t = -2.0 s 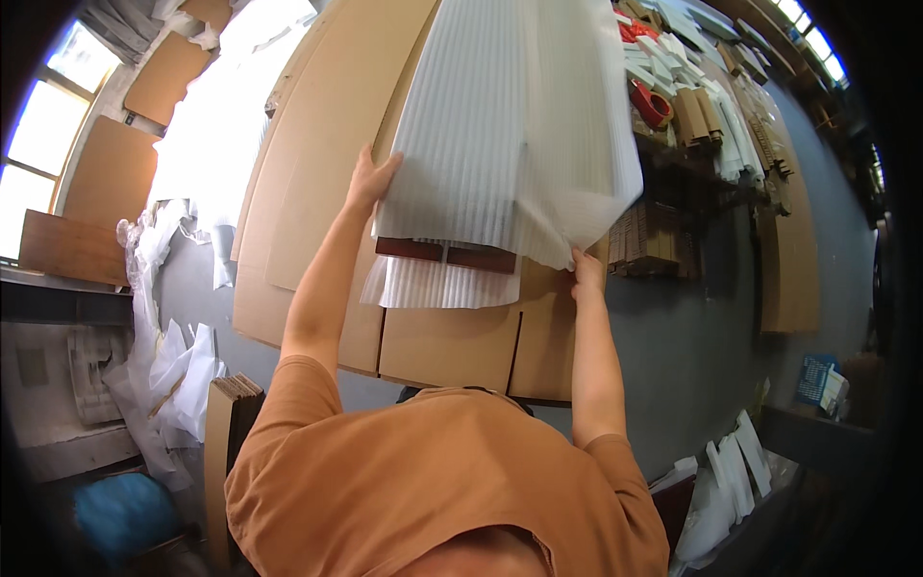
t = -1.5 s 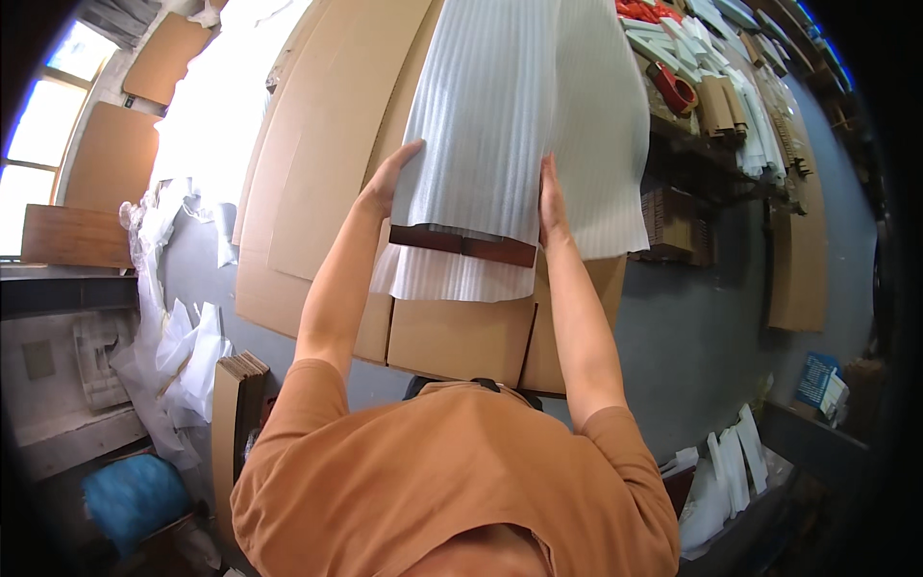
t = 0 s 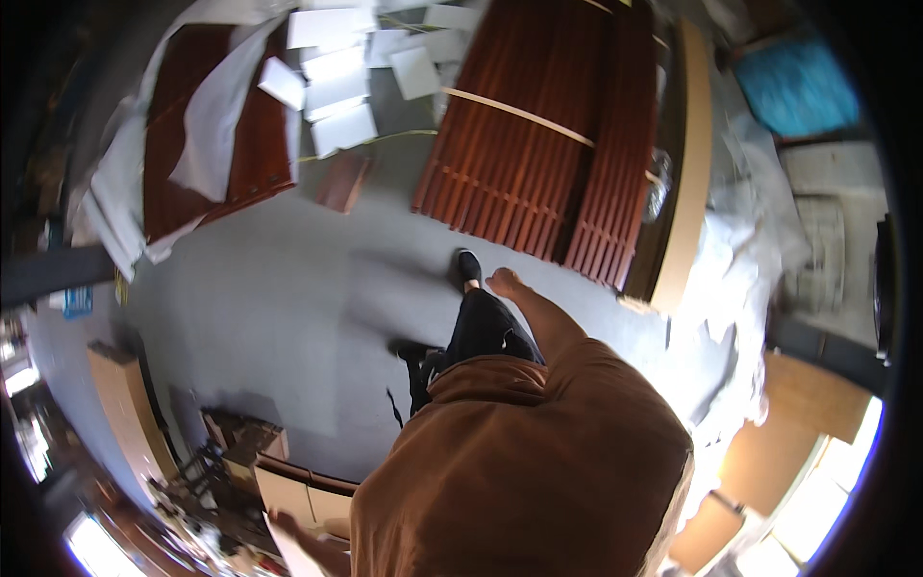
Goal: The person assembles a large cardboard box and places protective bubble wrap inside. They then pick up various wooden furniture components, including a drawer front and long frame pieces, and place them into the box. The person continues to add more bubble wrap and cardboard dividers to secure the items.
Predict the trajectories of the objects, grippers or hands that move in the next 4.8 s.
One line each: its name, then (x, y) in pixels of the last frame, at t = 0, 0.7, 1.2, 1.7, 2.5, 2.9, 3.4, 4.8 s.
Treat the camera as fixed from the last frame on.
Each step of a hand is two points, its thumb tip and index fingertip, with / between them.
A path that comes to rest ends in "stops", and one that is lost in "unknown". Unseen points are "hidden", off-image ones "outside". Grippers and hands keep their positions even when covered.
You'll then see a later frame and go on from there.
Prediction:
long red-brown wooden rail: hidden hidden (594, 160) (642, 93) (408, 249) outside outside outside
left hand: (275, 505)/(270, 508) (417, 355)/(411, 349) (519, 303)/(512, 297) (590, 231)/(574, 226) (527, 476)/(513, 480) (523, 463)/(519, 471) (420, 505)/(438, 505) (345, 568)/(356, 560)
right hand: (485, 285)/(494, 289) (558, 276)/(561, 282) (567, 254)/(569, 257) (630, 127)/(613, 137) (451, 364)/(454, 367) (360, 534)/(356, 533) outside outside

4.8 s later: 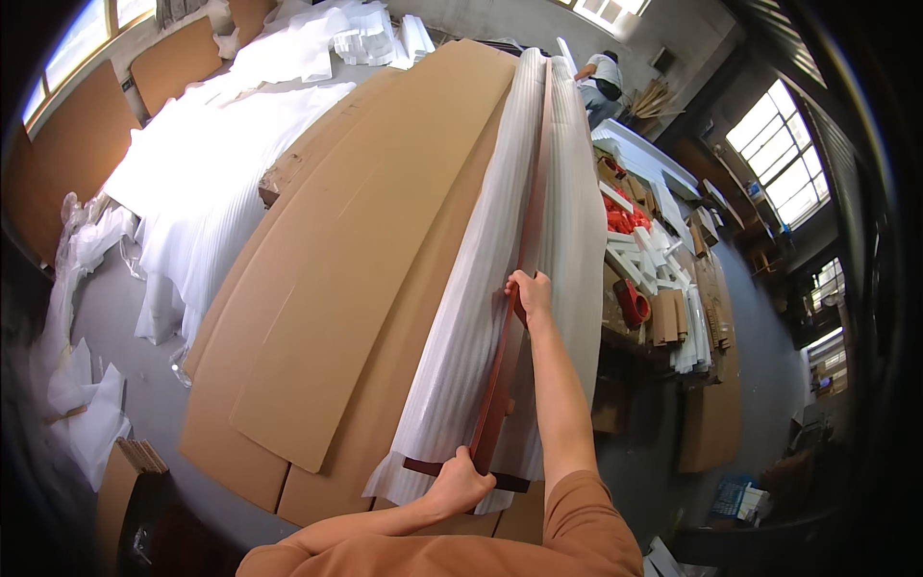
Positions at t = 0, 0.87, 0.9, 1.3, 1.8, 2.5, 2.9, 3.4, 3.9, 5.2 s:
long red-brown wooden rail: (524, 267) (510, 248) (512, 248) (501, 301) (494, 288) (567, 263) stops
left hand: (487, 473)/(468, 460) (486, 455)/(466, 444) (488, 454)/(467, 443) (488, 436)/(469, 410) (449, 434)/(424, 385) (451, 428)/(441, 393) outside (627, 572)/(629, 562) (668, 546)/(669, 542) (681, 535)/(672, 526)
right hand: (514, 273)/(515, 276) (510, 255)/(510, 259) (510, 255)/(512, 262) (494, 320)/(514, 320) (490, 272)/(506, 277) (572, 469)/(578, 453) outside outside outside (689, 543)/(689, 534)

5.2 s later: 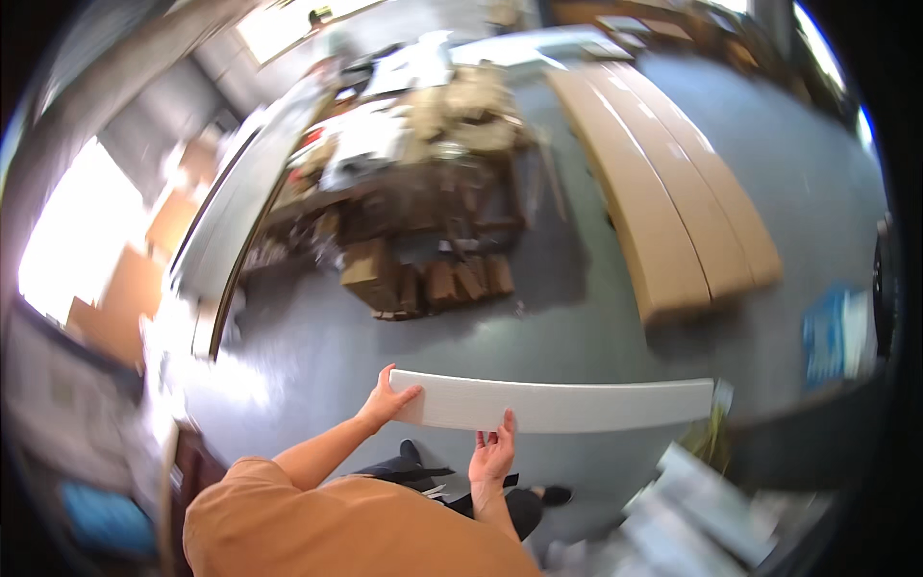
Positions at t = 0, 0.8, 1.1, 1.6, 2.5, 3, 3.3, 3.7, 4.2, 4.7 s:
long white foam board: (555, 405) (215, 235) (207, 239) (212, 226) (217, 207) (222, 194) stops
foam-wrapped bundle of parts: hidden hidden hidden hidden (372, 137) (272, 130) (248, 138) (241, 138) (248, 145) (240, 145)
left hand: (418, 392)/(398, 372) (176, 318)/(188, 324) (169, 305)/(176, 313) (183, 272)/(191, 287) (183, 240)/(176, 243) (213, 216)/(206, 212) (212, 218)/(207, 210) (210, 223)/(205, 212) stops
right hand: (504, 430)/(511, 410) (283, 285)/(289, 275) (264, 229)/(271, 222) (258, 206)/(264, 196) (375, 146)/(383, 144) (282, 127)/(284, 131) (255, 136)/(257, 141) (243, 156)/(246, 148) (243, 154)/(254, 147) (267, 159)/(267, 154)

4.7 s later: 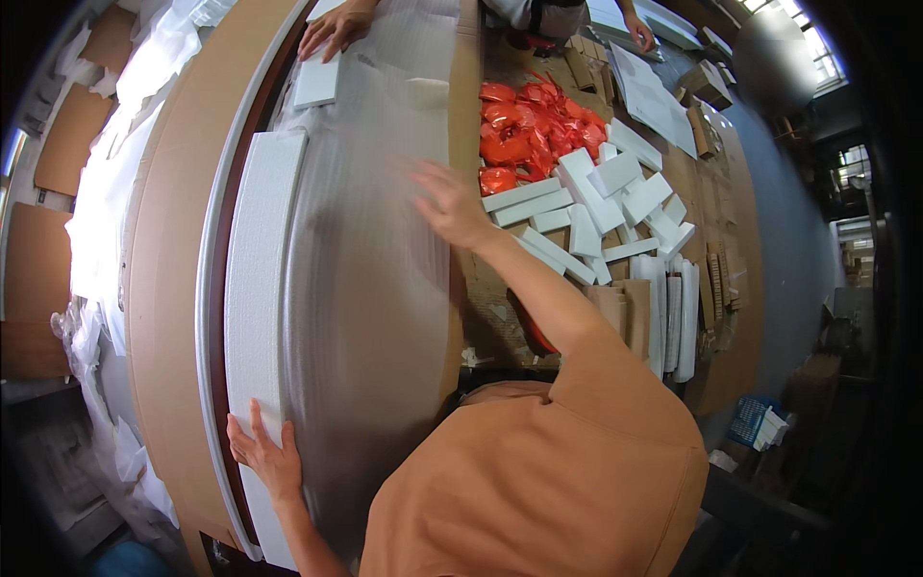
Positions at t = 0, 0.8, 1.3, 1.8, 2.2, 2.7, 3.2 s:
narrow white foam block: (521, 195) (516, 191) (295, 50) (292, 75) (290, 83) (293, 75) hidden
left hand: (283, 427)/(252, 404) (278, 418)/(246, 398) (289, 422)/(254, 403) (296, 425)/(258, 406) (293, 427)/(256, 406) (295, 424)/(256, 400) (290, 403)/(252, 389)
right hand: (420, 196)/(418, 170) (531, 191)/(525, 177) (319, 31)/(295, 38) (301, 67)/(278, 67) (279, 100)/(281, 67) (314, 82)/(331, 42) (337, 48)/(329, 38)

